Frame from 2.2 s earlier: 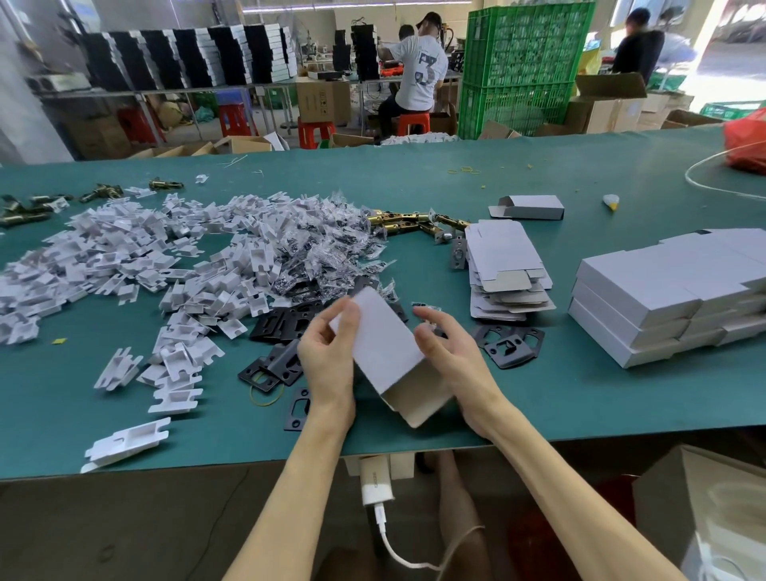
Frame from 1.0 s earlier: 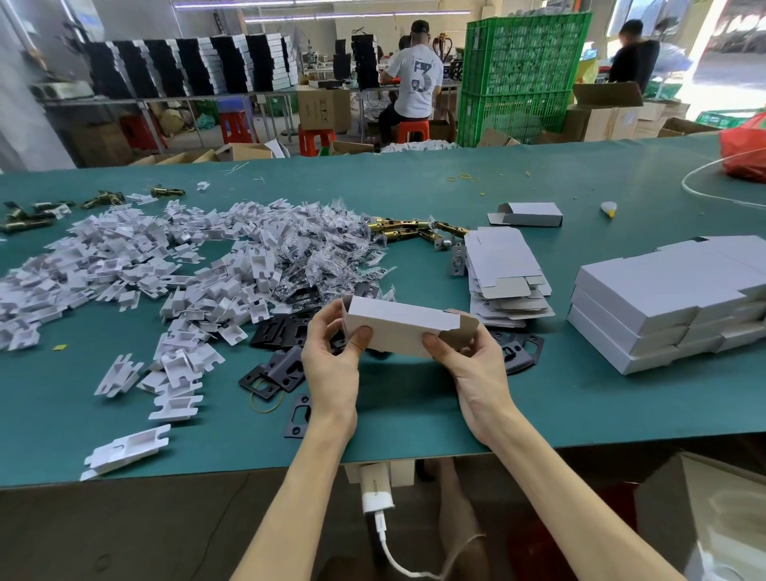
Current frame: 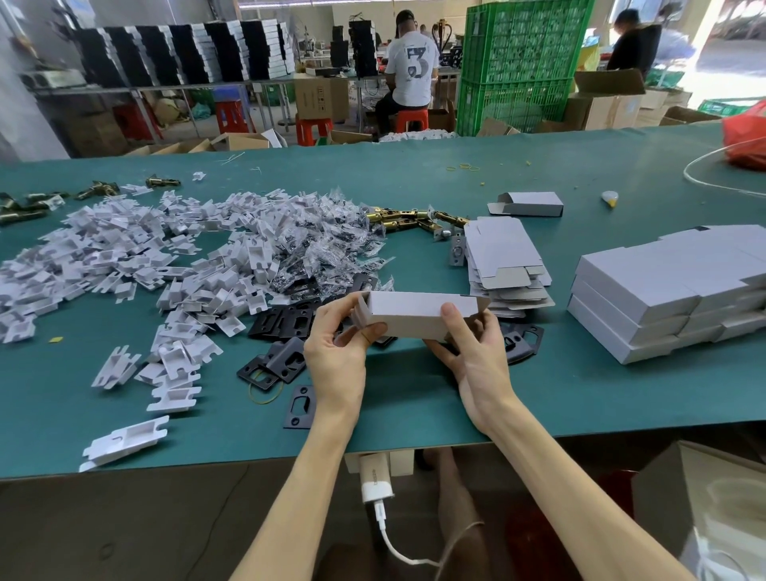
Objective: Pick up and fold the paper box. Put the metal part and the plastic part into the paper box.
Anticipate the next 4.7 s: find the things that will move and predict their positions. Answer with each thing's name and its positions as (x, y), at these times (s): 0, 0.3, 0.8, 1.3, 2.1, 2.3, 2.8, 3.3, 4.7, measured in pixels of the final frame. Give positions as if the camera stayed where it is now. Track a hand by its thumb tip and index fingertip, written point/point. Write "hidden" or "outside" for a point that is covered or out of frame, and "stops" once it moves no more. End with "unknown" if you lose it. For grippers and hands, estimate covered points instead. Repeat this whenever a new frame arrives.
white paper box: (419, 315) (421, 314) (424, 312) (420, 304) (361, 299) (357, 295) (361, 295) (362, 296) (421, 326)
brass metal door latch: (457, 248) (457, 248) (457, 248) (457, 248) (457, 248) (457, 248) hidden hidden (420, 278)
left hand: (381, 324)/(362, 291) (379, 322)/(365, 287) (385, 310)/(372, 280) (374, 310)/(356, 281) (396, 316)/(358, 298) (395, 313)/(352, 296) (399, 318)/(357, 298) (398, 318)/(355, 301) (452, 356)/(409, 320)
right hand: (445, 309)/(452, 302) (444, 310)/(455, 301) (441, 307)/(456, 299) (433, 313)/(447, 295) (426, 256)/(426, 253) (430, 216)/(444, 216) (456, 253)/(452, 247) (442, 279)/(438, 260) (406, 264)/(435, 245)

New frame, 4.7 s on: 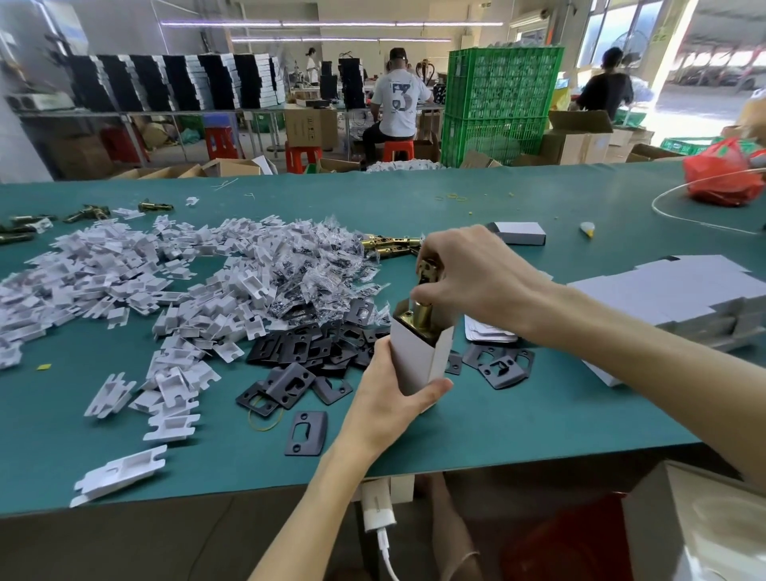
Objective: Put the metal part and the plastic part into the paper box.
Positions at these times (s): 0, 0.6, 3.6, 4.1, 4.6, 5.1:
white plastic insert: hidden hidden (360, 286) (390, 288) hidden hidden
left hand: (452, 380)/(409, 345) (447, 380)/(407, 351) (398, 341)/(374, 304) (400, 343)/(367, 303) stops
right hand: (409, 293)/(435, 274) (407, 296)/(411, 301) (352, 295)/(342, 280) (387, 297)/(378, 276) (391, 288)/(388, 288) (381, 273)/(392, 278)

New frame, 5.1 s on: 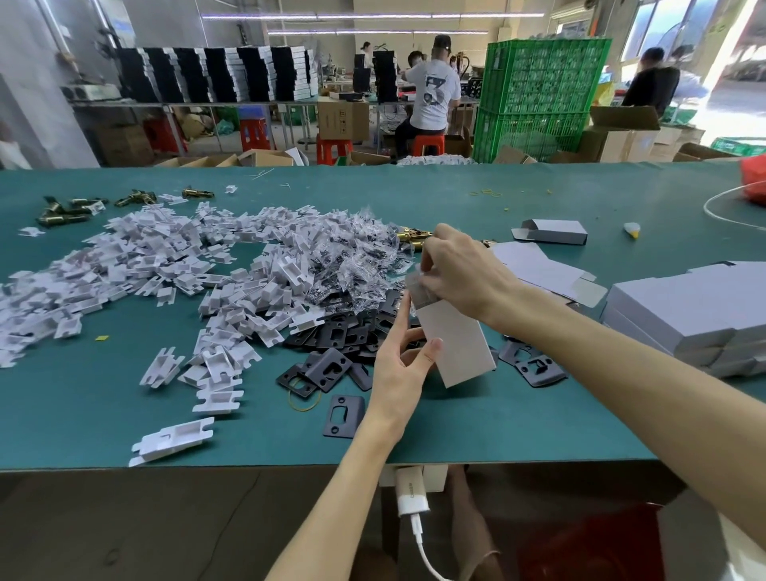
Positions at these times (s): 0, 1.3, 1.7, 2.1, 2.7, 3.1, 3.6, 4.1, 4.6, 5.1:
white paper box: (454, 339) (408, 340) (412, 342) (407, 341) (406, 340) (417, 343) (422, 346) (424, 349) (408, 337) (420, 341)
black strike plate: hidden hidden hidden hidden (437, 324) (442, 276) (419, 295) hidden hidden hidden
small clear bag of screws: hidden hidden hidden hidden (475, 359) (475, 359) (475, 359) (475, 359) (472, 366) (478, 331)
left hand: (440, 334)/(404, 291) (380, 321)/(392, 328) (387, 321)/(394, 329) (378, 322)/(388, 332) (379, 322)/(389, 332) (400, 320)/(380, 292) (406, 321)/(390, 292) (407, 323)/(395, 293) (387, 320)/(369, 294) (402, 319)/(387, 289)
right hand: (423, 264)/(434, 269) (419, 311)/(417, 316) (414, 326)/(418, 321) (422, 330)/(425, 314) (427, 332)/(441, 315) (447, 273)/(448, 256) (420, 283)/(409, 279) (431, 297)/(419, 309) (453, 352)/(477, 335) (475, 318)/(473, 314)

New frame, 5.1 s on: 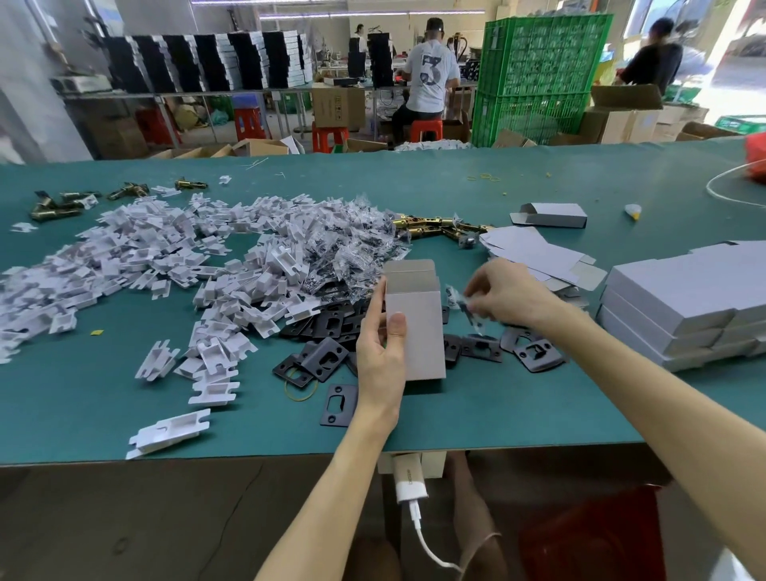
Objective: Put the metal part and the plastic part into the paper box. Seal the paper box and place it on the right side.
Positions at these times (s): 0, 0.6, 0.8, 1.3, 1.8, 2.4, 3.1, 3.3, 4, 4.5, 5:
white paper box: (415, 328) (417, 331) (416, 332) (418, 335) (439, 364) (447, 369) (431, 361) (417, 354) (433, 332) stops
left hand: (397, 307)/(381, 276) (396, 309)/(380, 277) (397, 309)/(383, 277) (400, 309)/(400, 298) (409, 315)/(421, 312) (413, 323)/(416, 328) (401, 320)/(411, 316) (377, 316)/(389, 311) (386, 312)/(394, 295) (393, 315)/(398, 299) (386, 317)/(383, 302)
right hand: (471, 304)/(470, 300) (423, 282)/(406, 284) (441, 279)/(415, 294) (427, 306)/(425, 283) (447, 326)/(437, 324) (448, 325)/(438, 327) (436, 342)/(432, 321) (426, 345)/(430, 321) (470, 314)/(454, 312) stops

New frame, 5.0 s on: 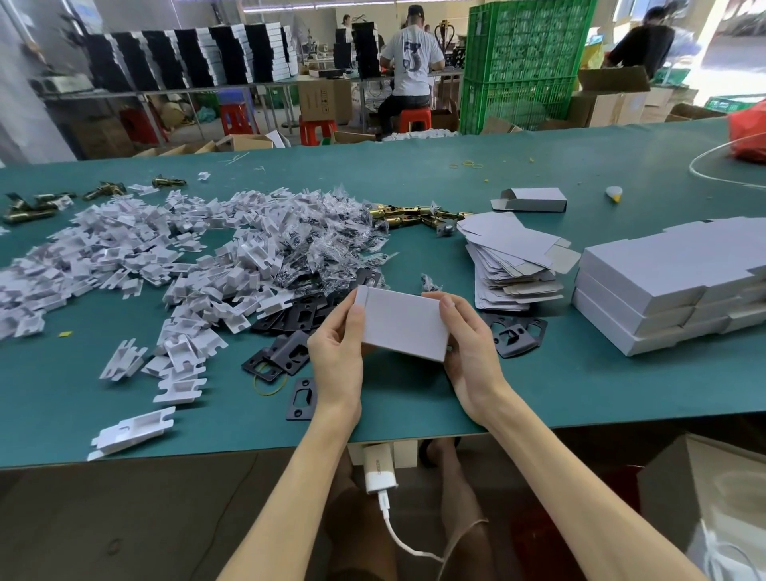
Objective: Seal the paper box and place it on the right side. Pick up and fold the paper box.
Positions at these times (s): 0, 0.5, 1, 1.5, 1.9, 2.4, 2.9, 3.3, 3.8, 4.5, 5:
white paper box: (402, 322) (410, 324) (412, 322) (415, 320) (408, 330) (434, 324) (631, 249) (638, 244) stops
white paper box: (518, 240) (518, 240) (518, 240) (518, 240) (518, 240) (518, 240) (518, 240) (518, 240) (505, 235) (428, 284) (412, 326)
left hand: (354, 307)/(353, 292) (363, 307)/(365, 292) (375, 308)/(373, 287) (378, 312)/(374, 285) (373, 320)/(375, 296) (382, 313)/(399, 303) (386, 332)/(404, 325) (386, 335)/(406, 331) (384, 336)/(403, 332) (378, 304)/(393, 295) (403, 307)/(414, 302)
right hand: (439, 299)/(422, 300) (450, 296)/(431, 298) (430, 310)/(431, 303) (414, 313)/(438, 296) (398, 369)/(422, 299) (427, 357)/(428, 283) (600, 271)/(635, 229) (605, 260)/(647, 230) (490, 268)/(518, 229) (454, 256)/(453, 259) (420, 316)/(413, 318)

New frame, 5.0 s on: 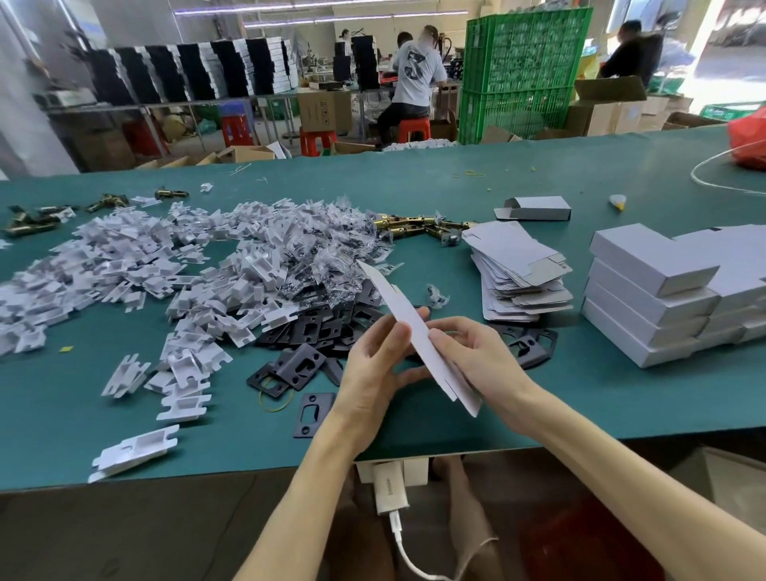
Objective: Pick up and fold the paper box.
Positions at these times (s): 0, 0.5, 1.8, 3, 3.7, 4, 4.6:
white paper box: (421, 339) (400, 335) (421, 366) (431, 365) (437, 384) (447, 385) (445, 389)
left hand: (415, 321)/(423, 314) (370, 308)/(391, 315) (394, 330)/(406, 333) (411, 329)/(413, 307) (411, 336)/(395, 293) (429, 344)/(427, 313) (423, 346)/(423, 324)
right hand: (430, 329)/(422, 330) (427, 379)/(417, 344) (440, 345)/(434, 349) (446, 335)/(442, 313) (447, 335)/(439, 334) (455, 333)/(443, 332) (448, 336)/(445, 336)

